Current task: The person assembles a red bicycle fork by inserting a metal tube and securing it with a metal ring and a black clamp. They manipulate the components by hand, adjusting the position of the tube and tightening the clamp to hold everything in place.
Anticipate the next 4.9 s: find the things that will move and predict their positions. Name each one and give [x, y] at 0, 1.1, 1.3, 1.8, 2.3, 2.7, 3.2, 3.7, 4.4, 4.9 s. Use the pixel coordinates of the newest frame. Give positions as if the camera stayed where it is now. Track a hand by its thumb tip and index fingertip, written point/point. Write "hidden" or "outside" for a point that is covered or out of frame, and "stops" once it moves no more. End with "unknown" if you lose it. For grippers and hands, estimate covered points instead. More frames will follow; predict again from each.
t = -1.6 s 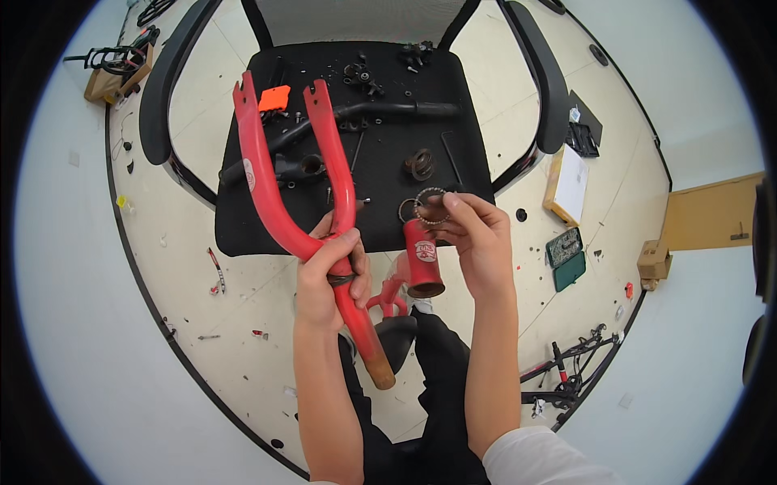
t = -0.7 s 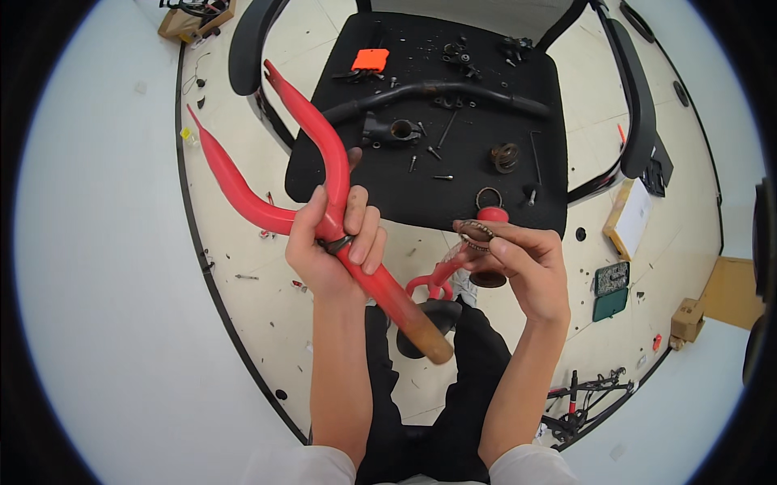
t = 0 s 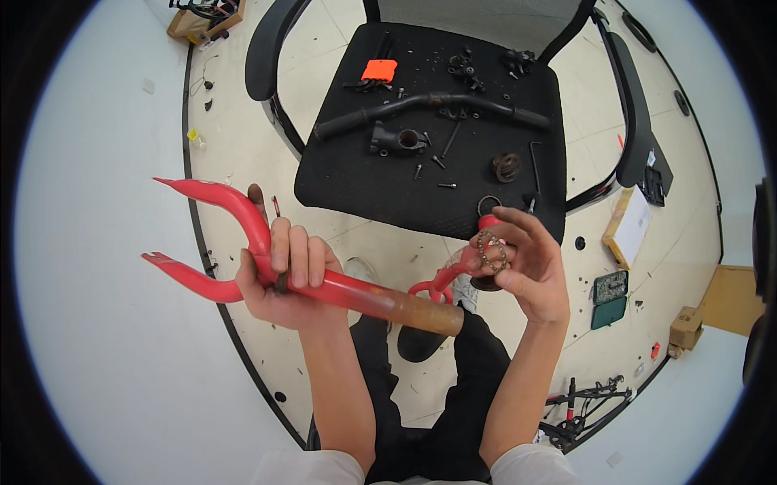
red bicycle fork: [263, 274] [356, 229] [354, 229] [361, 229] [365, 229] [384, 230] [402, 225] [399, 225] [410, 229] [415, 233]
ball bearing ring: [492, 252] [397, 234] [389, 237] [404, 236] [413, 236] [433, 245] [448, 236] [458, 243] [470, 250] [479, 247]
left hand: [241, 252]/[257, 189] [364, 211]/[377, 159] [360, 212]/[381, 162] [354, 217]/[379, 158] [350, 221]/[374, 157] [342, 231]/[377, 159] [402, 223]/[360, 164] [378, 229]/[352, 163] [400, 236]/[352, 168] [429, 246]/[347, 168]
right hand: [497, 279]/[490, 217] [380, 269]/[398, 212] [378, 272]/[395, 213] [380, 268]/[398, 212] [387, 266]/[399, 208] [391, 262]/[401, 207] [420, 243]/[423, 215] [412, 248]/[422, 210] [427, 256]/[427, 216] [444, 261]/[435, 215]

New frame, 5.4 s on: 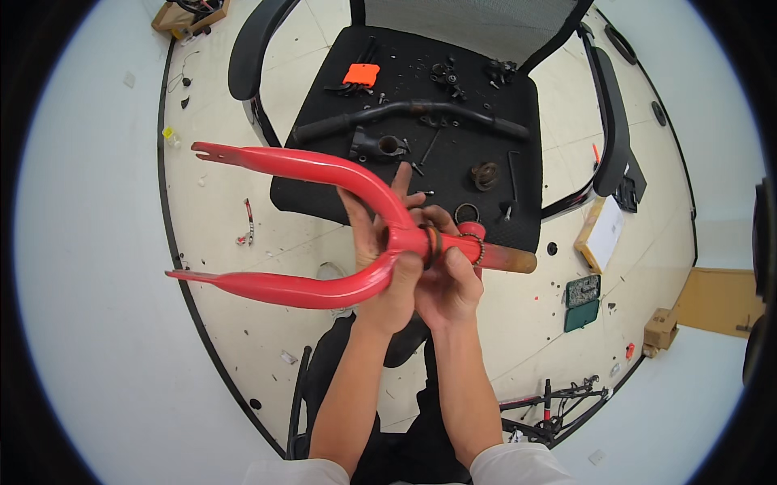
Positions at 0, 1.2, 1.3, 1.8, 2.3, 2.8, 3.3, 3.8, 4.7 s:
red bicycle fork: [404, 240] [377, 233] [377, 233] [378, 232] [380, 229] [378, 231] [377, 231] [367, 227] [368, 227]
ball bearing ring: [476, 251] [462, 252] [465, 254] [486, 260] [481, 234] [509, 238] [513, 290] [514, 343] [514, 343]
left hand: [413, 259]/[341, 170] [358, 238]/[324, 172] [359, 234]/[319, 172] [392, 226]/[344, 166] [408, 242]/[368, 179] [404, 253]/[372, 186] [397, 255]/[376, 192] [392, 250]/[369, 189] [392, 256]/[378, 195]
right hand: [448, 255]/[428, 207] [380, 268]/[397, 216] [382, 265]/[398, 217] [404, 266]/[401, 221] [422, 245]/[408, 207] [427, 244]/[406, 217] [418, 240]/[402, 220] [406, 238]/[397, 223] [400, 231]/[397, 224]

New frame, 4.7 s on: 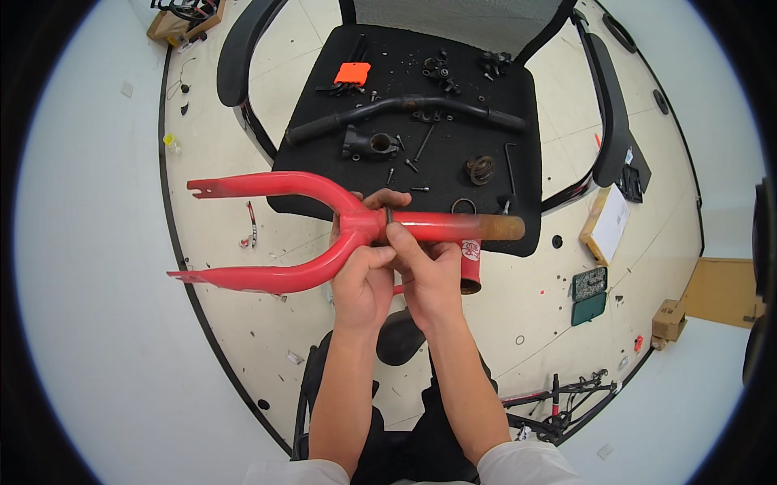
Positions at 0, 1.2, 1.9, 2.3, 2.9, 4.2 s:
red bicycle fork: [359, 226] [330, 233] [322, 226] [317, 219] [350, 228] [303, 210]
ball bearing ring: [520, 339] [520, 339] [520, 339] [520, 339] hidden [497, 169]
left hand: [383, 254]/[369, 193] [332, 246]/[351, 209] [320, 244]/[337, 203] [306, 240]/[318, 188] [353, 244]/[349, 190] [307, 233]/[318, 191]
right hand: [393, 229]/[390, 221] [382, 243]/[379, 229] [446, 344]/[445, 323] [493, 347]/[498, 348] [490, 340]/[502, 337] [510, 165]/[513, 157]

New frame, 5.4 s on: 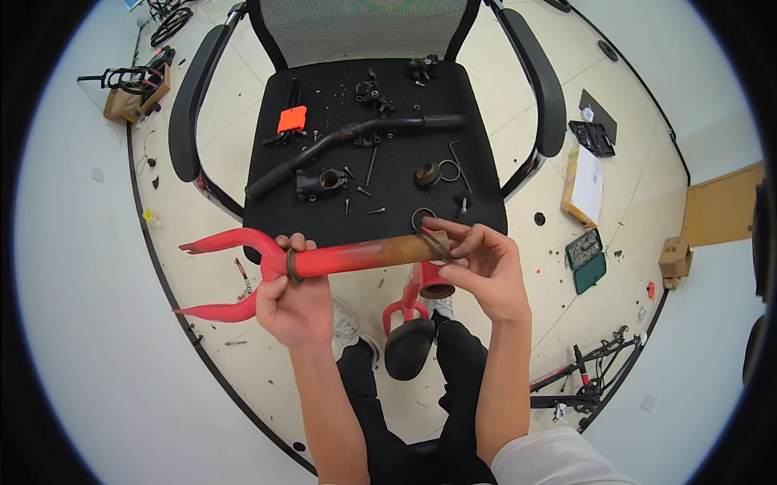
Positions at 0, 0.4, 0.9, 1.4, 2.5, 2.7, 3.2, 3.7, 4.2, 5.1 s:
red bicycle fork: [273, 264] [288, 260] [318, 257] [321, 257] [329, 258] [331, 256] [334, 257] [339, 257] [334, 259] [302, 258]
thin dark ring: [435, 244] [425, 237] [343, 254] [350, 251] [353, 255] [370, 248] [365, 252] [367, 250] [375, 247] [511, 219]
left hand: [278, 282]/[282, 242] [292, 265]/[297, 238] [322, 255]/[329, 230] [330, 254]/[335, 229] [330, 253]/[346, 226] [335, 251]/[352, 225] [344, 247]/[342, 221] [353, 248]/[344, 220] [345, 251]/[359, 224] [309, 260]/[316, 237]
right hand: [441, 270]/[464, 261] [416, 270]/[438, 207] [334, 286]/[345, 231] [340, 279]/[353, 225] [340, 290]/[360, 233] [361, 280]/[363, 238] [380, 264]/[370, 236] [373, 267]/[372, 234] [384, 261]/[378, 227] [532, 242]/[520, 206]

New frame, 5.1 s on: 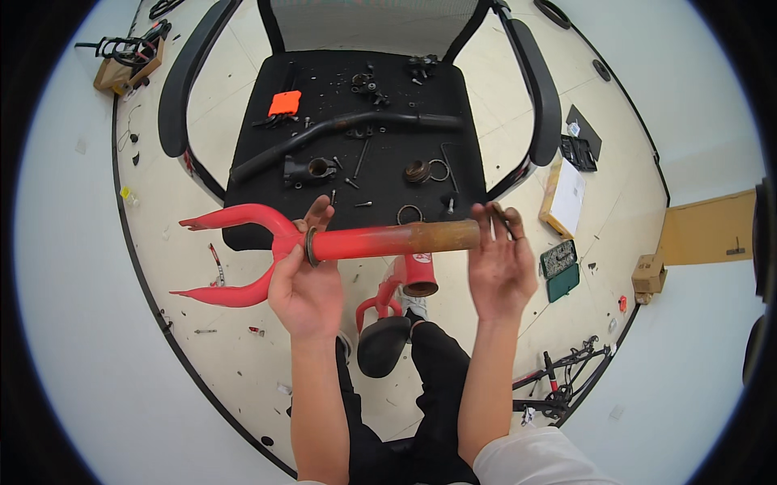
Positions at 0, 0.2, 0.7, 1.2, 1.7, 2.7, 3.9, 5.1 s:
red bicycle fork: [288, 246] [297, 246] [290, 244] [323, 246] [326, 251] [281, 243] [273, 243] [269, 251]
thin dark ring: [503, 222] [468, 230] [475, 232] [354, 246] [360, 247] [303, 239] [293, 240] [288, 251]
rusty metal headset collar: [416, 171] [416, 171] [416, 171] [416, 171] [416, 171] [421, 169] [454, 198] [433, 224]
left hand: [294, 248]/[304, 225] [301, 248]/[311, 226] [296, 248]/[307, 225] [331, 250]/[340, 227] [340, 250]/[346, 230] [275, 243]/[297, 215] [271, 243]/[289, 222] [269, 251]/[286, 235]
right hand: [520, 246]/[509, 211] [485, 251]/[475, 202] [469, 255]/[465, 202] [363, 280]/[376, 223] [360, 281]/[371, 229] [413, 175]/[432, 158] [457, 214]/[449, 180] [429, 250]/[425, 203]

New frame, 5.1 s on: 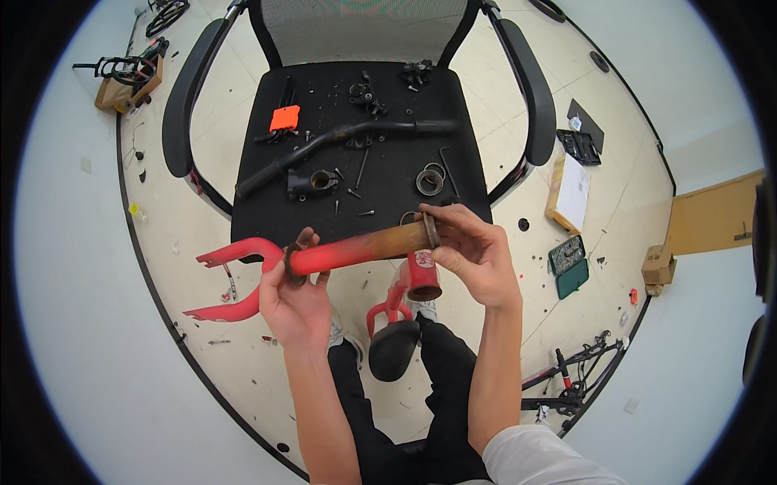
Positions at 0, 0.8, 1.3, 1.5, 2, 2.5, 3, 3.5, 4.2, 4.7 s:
red bicycle fork: [274, 264] [285, 275] [292, 280] [295, 277] [378, 256] [354, 303] [359, 325] [392, 315] [397, 320] [384, 318]
thin dark ring: [293, 263] [296, 278] [307, 282] [317, 276] [401, 252] [370, 289] [380, 305] [405, 298] [409, 304] [393, 301]
rusty metal headset collar: [430, 230] [440, 252] hidden hidden hidden hidden hidden [440, 213] [429, 197] [420, 203]
left hand: [274, 264]/[290, 248] [276, 281]/[294, 259] [286, 286]/[305, 265] [299, 281]/[317, 258] [361, 355]/[354, 318] [377, 306]/[371, 306] [386, 330]/[386, 320] [409, 334]/[411, 329] [415, 339]/[410, 341] [403, 332]/[396, 335]
right hand: [428, 256]/[421, 210] [405, 240]/[401, 241] [427, 231]/[417, 247] [471, 216]/[452, 237] [553, 190]/[544, 212] [439, 196]/[437, 215] [447, 266]/[436, 262] [506, 190]/[401, 186] [466, 178]/[405, 181] [413, 193]/[403, 207]

